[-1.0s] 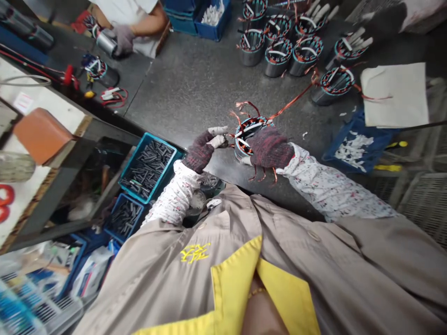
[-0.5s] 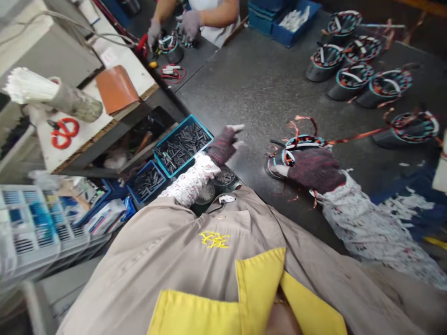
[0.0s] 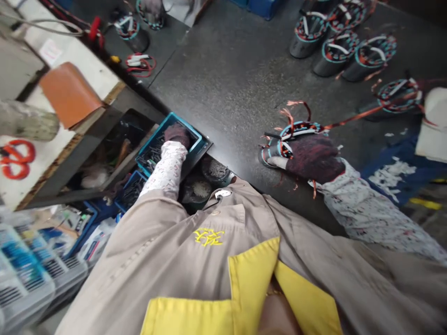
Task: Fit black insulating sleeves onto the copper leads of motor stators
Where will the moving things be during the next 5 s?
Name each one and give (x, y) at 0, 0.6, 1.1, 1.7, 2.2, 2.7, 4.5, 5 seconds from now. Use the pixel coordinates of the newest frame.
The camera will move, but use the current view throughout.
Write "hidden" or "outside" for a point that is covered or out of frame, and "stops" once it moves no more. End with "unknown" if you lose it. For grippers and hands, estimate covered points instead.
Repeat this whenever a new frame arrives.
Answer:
black insulating sleeve: hidden (257, 144) (259, 146) (270, 147) (268, 145) (265, 143) hidden hidden

